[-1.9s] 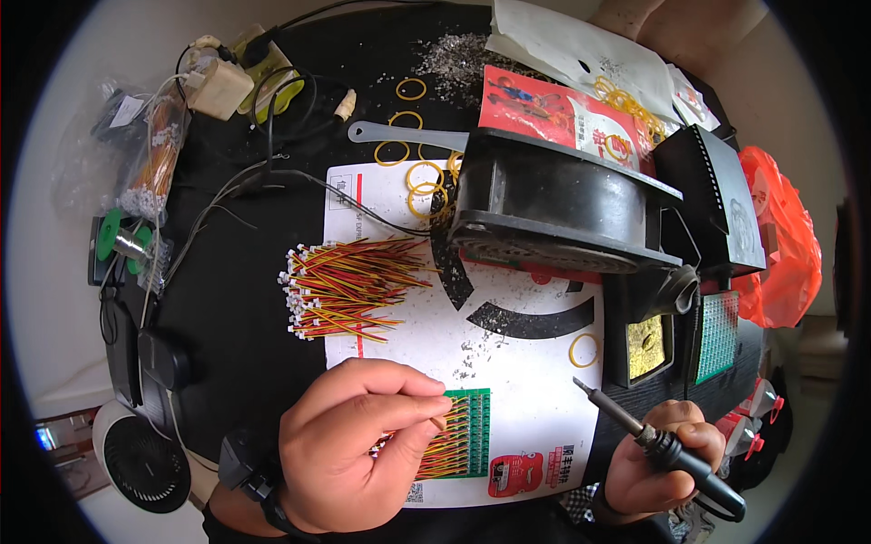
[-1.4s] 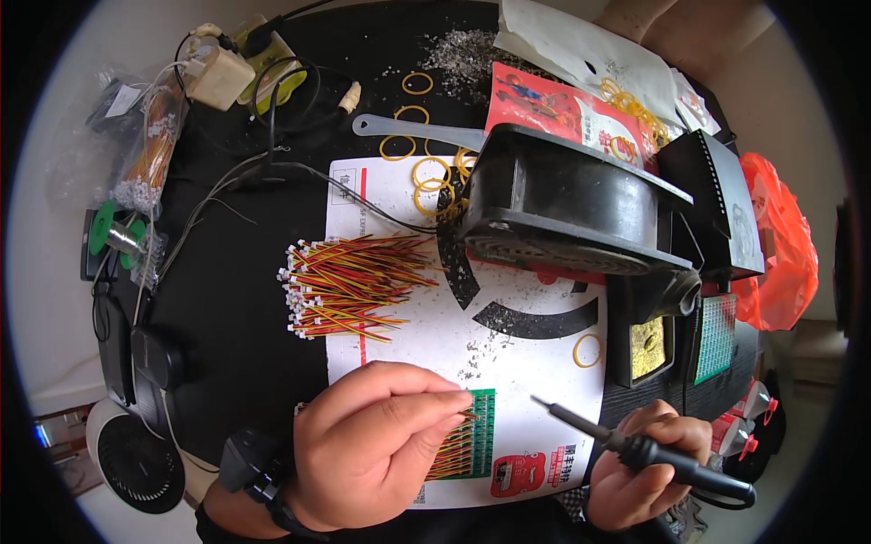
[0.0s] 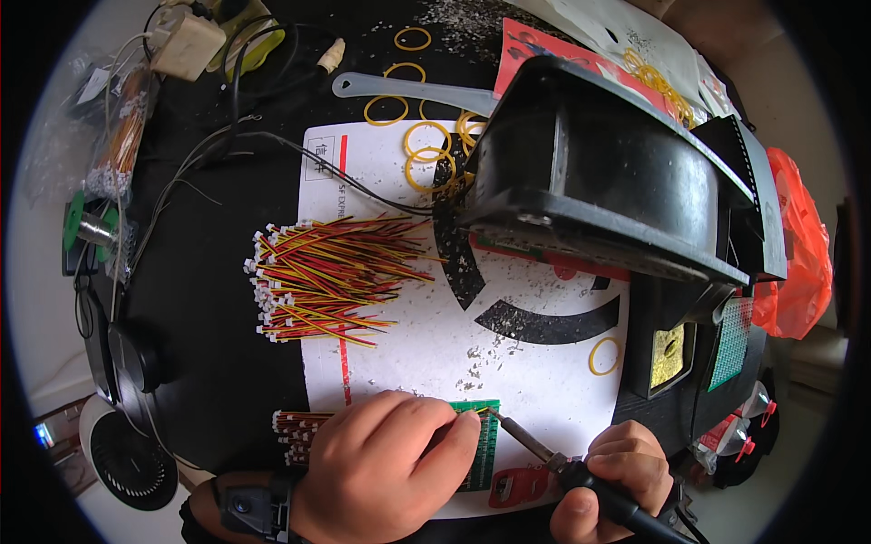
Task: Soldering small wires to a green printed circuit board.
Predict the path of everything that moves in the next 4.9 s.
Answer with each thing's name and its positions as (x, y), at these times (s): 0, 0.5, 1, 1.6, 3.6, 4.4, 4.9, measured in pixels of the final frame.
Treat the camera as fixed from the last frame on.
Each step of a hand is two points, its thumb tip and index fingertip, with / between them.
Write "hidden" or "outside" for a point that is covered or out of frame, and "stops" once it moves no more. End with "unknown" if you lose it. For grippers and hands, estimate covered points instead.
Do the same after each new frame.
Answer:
black soldering iron: (574, 475) (572, 474) (581, 495) (573, 488) stops
right hand: (564, 493)/(605, 460) (563, 495)/(602, 463) (560, 514)/(596, 483) (557, 509)/(588, 473) (561, 502)/(595, 474) (570, 505)/(609, 472) (552, 500)/(592, 474)

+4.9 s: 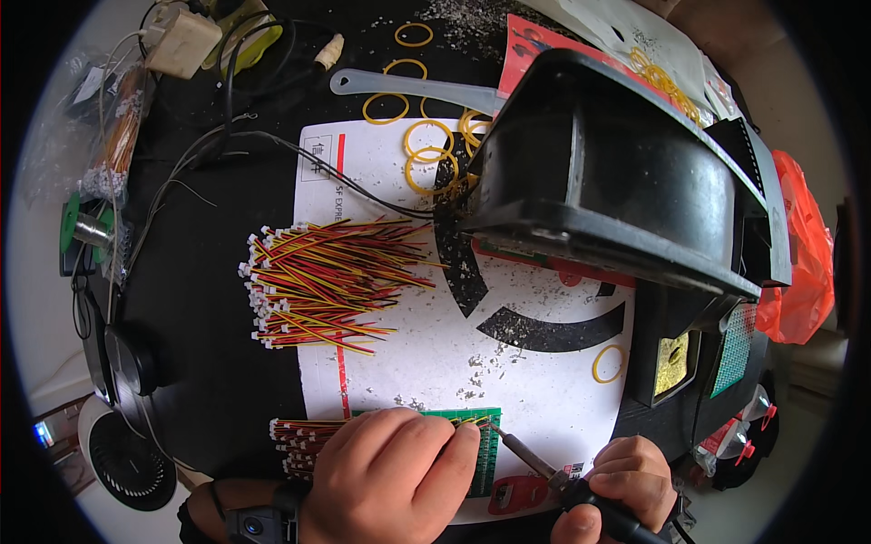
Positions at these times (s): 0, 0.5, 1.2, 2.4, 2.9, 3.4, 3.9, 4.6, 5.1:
black soldering iron: (574, 492) (572, 492) (590, 506) (600, 504) (595, 505) (595, 503) (594, 502) (574, 499) (568, 497)
red-yellow-black wire with white connector: (460, 422) (461, 422) (462, 424) (374, 423) (374, 423) (374, 423) (374, 423) (374, 423) hidden
red-yellow-black wire with white connector: hidden hidden hidden (312, 360) (474, 472) (444, 456) (461, 484) (458, 426) (458, 427)
left hand: (455, 449)/(467, 437) (454, 449)/(467, 435) (456, 450)/(475, 433) (276, 384)/(286, 375) (420, 490)/(459, 443) (441, 480)/(456, 468) (460, 485)/(485, 478) (448, 458)/(464, 439) (448, 457)/(464, 438)
right hand: (554, 510)/(595, 485) (553, 511)/(592, 483) (588, 523)/(624, 487) (605, 508)/(631, 487) (604, 515)/(632, 488) (600, 510)/(630, 486) (600, 509)/(631, 483) (566, 510)/(606, 482) (561, 511)/(598, 488)

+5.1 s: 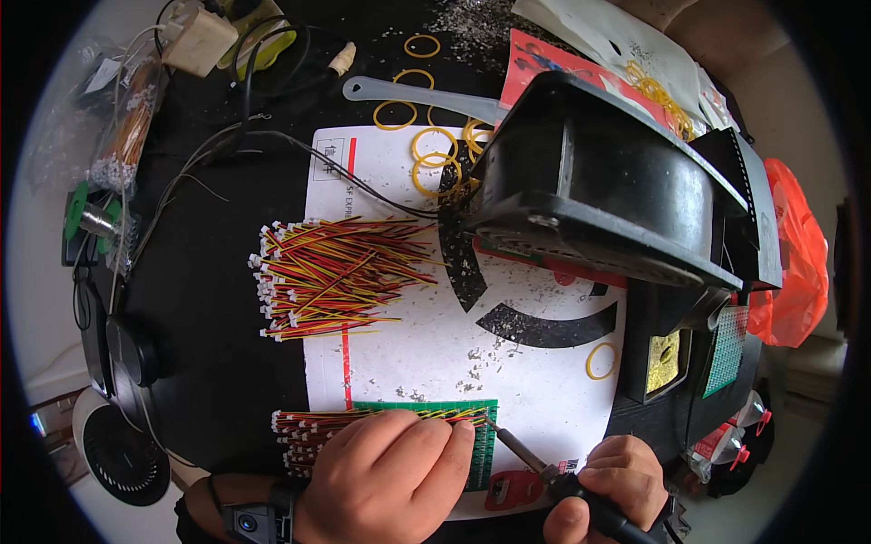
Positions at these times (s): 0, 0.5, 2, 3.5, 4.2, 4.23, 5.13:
black soldering iron: (565, 487) (581, 494) (573, 493) (567, 490) (606, 503) (602, 505) (637, 451)
red-yellow-black wire with white connector: (457, 420) (458, 419) (456, 426) (458, 425) (465, 424) (464, 424) (390, 419)
left hand: (447, 450)/(463, 430) (447, 454)/(463, 432) (459, 455)/(464, 439) (452, 453)/(461, 435) (456, 453)/(467, 436) (457, 453)/(469, 436) (288, 323)/(286, 306)
right hand: (558, 500)/(593, 477) (573, 511)/(607, 481) (532, 505)/(578, 482) (565, 503)/(594, 478) outside/(638, 500) outside/(639, 510) (612, 486)/(656, 456)

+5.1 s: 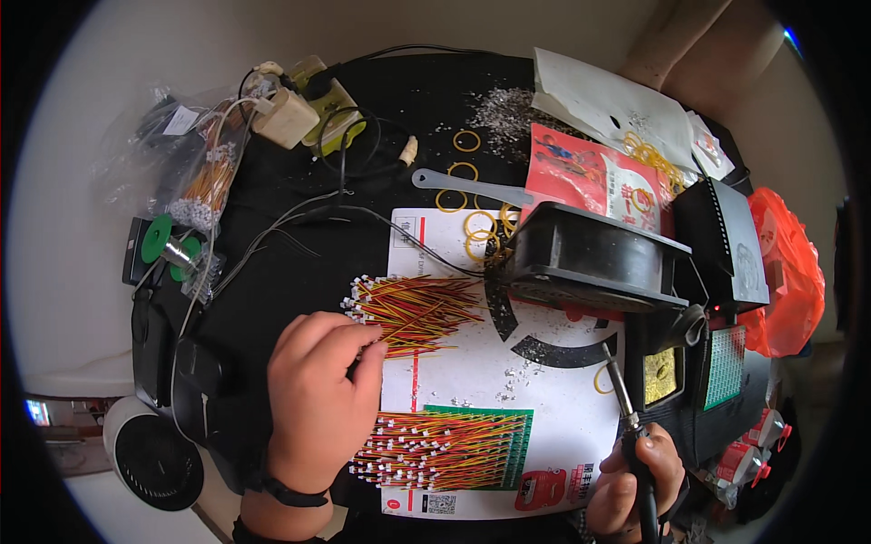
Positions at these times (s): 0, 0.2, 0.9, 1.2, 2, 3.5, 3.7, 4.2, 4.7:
black soldering iron: (634, 438) (619, 444) (623, 465) (620, 467) (615, 464) (580, 475) (581, 474) (579, 474) (591, 481)
red-yellow-black wire with white connector: hidden (397, 342) (461, 442) (490, 443) (487, 441) (501, 432) stops
left hand: (367, 347)/(369, 333) (376, 343)/(377, 332) (447, 448)/(452, 437) (490, 468)/(485, 451) (478, 471)/(487, 448) (491, 457)/(509, 437) (493, 455)/(510, 437) unknown
right hand: (618, 471)/(647, 438) (613, 480)/(628, 442) (619, 501)/(643, 450) (627, 506)/(644, 445) (632, 503)/(639, 444) (579, 483)/(601, 464) (579, 481)/(601, 463) (577, 483)/(597, 464) (586, 496)/(608, 469)

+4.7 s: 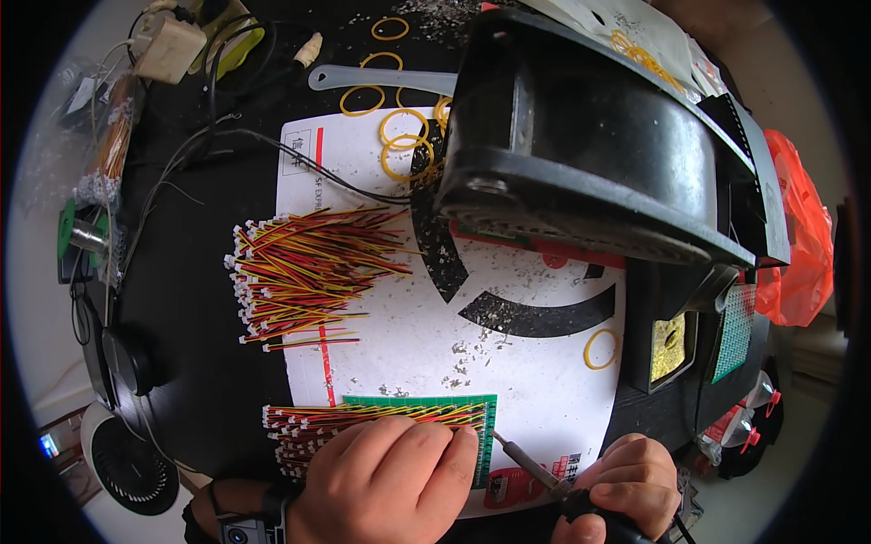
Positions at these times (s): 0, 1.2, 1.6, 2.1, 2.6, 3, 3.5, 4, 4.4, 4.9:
black soldering iron: (577, 503) (562, 495) (560, 494) (567, 496) (561, 499) (561, 496) (560, 495) (575, 505) (601, 509) (602, 507)
left hand: (451, 457)/(461, 438) (451, 467)/(460, 445) (454, 465)/(460, 443) (452, 463)/(461, 442) (452, 458)/(463, 440) (452, 458)/(463, 439) (455, 456)/(463, 438) (453, 454)/(461, 438) (398, 438)/(411, 425) (242, 342)/(233, 339)
right hand: (571, 521)/(602, 490) (561, 508)/(593, 481) (562, 505)/(594, 479) (569, 508)/(599, 483) (565, 505)/(592, 483) (563, 509)/(591, 484) (562, 508)/(589, 485) (579, 521)/(603, 493) (614, 529)/(634, 492) (612, 518)/(632, 483)

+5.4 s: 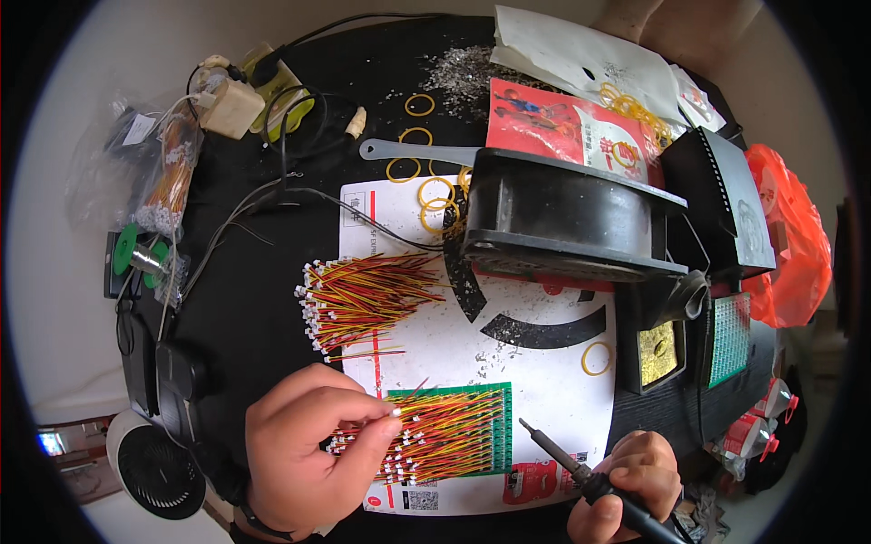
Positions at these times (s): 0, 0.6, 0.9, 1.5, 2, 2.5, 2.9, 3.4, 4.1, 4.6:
black soldering iron: (595, 487) (584, 491) (580, 494) (584, 490) (592, 486) (579, 487) (575, 477) (562, 472) (563, 476) (561, 479)
red-yellow-black wire with white connector: (407, 400) (372, 348) stops
red-yellow-black wire with white connector: hidden hidden (270, 381) (444, 470) (470, 457) (471, 428) (474, 422) (474, 419) (473, 421) (471, 428)
left hand: (369, 415)/(365, 408) (302, 386)/(332, 318) (304, 402)/(297, 367) (443, 464)/(447, 458) (466, 467)/(483, 453) (463, 449)/(477, 434) (466, 448)/(476, 430) (469, 448)/(477, 428) (467, 448)/(477, 427) (467, 449)/(476, 437)
right hand: (599, 499)/(620, 471) (593, 502)/(617, 473) (590, 504)/(614, 475) (583, 504)/(609, 475) (595, 495)/(619, 466) (552, 500)/(592, 481) (574, 489)/(599, 464) (562, 484)/(587, 461) (566, 490)/(591, 465) (566, 490)/(588, 465)

